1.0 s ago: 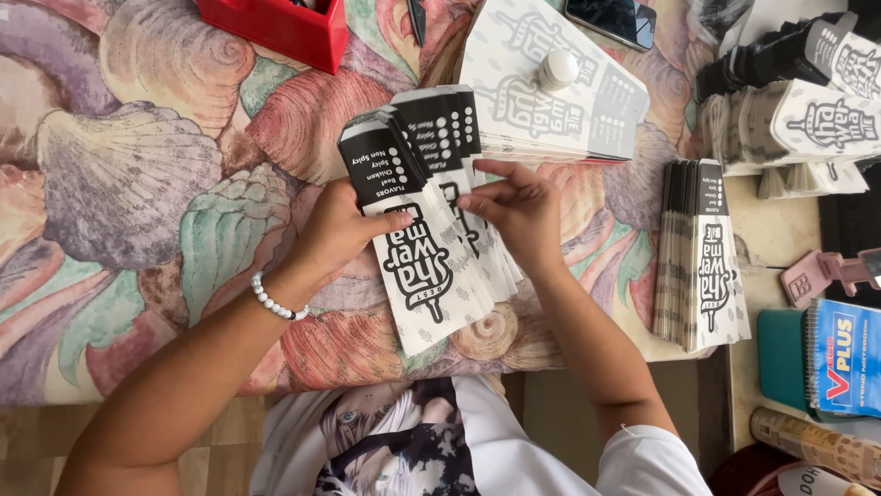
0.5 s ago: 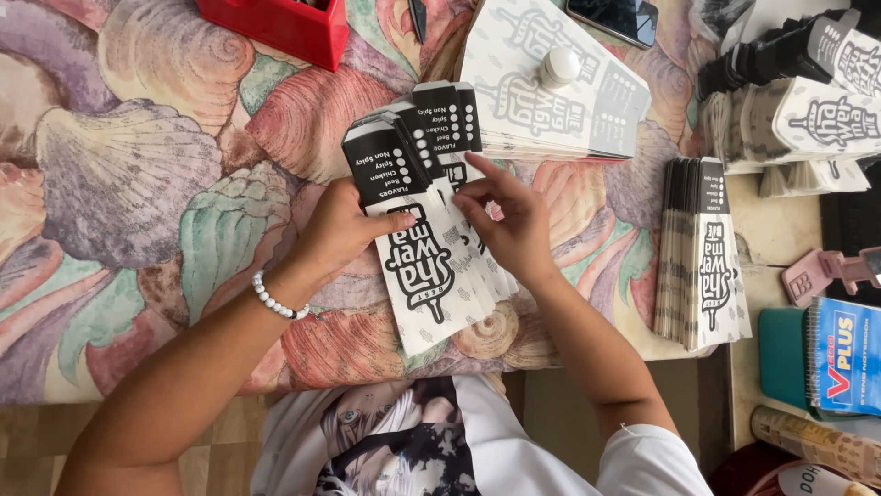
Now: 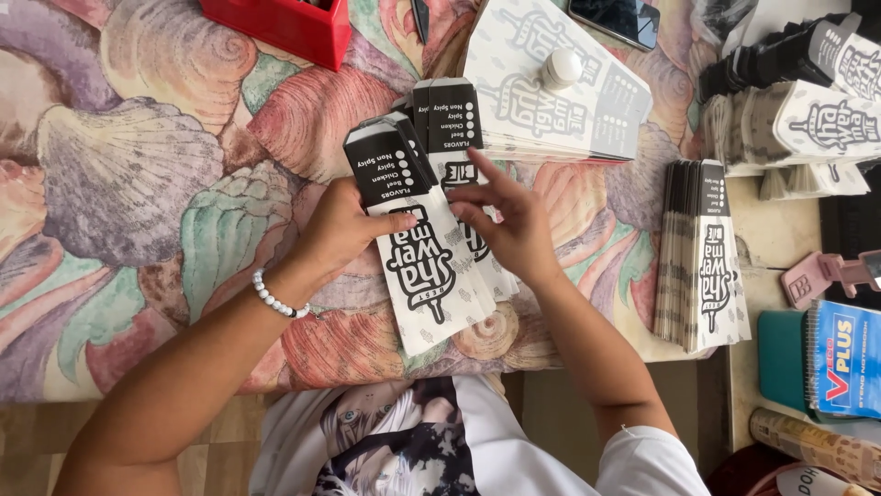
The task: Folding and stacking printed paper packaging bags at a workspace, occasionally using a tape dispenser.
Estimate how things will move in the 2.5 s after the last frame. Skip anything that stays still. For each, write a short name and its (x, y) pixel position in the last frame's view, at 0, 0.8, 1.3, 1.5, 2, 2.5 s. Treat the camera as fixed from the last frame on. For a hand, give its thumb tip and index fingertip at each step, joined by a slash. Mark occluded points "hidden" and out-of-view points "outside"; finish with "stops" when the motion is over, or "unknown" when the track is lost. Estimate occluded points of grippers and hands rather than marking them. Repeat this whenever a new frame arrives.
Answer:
right hand: (453, 205)/(470, 149) (465, 184)/(492, 136) (455, 205)/(476, 163) (474, 184)/(494, 148) (462, 190)/(479, 149) (446, 212)/(460, 158)

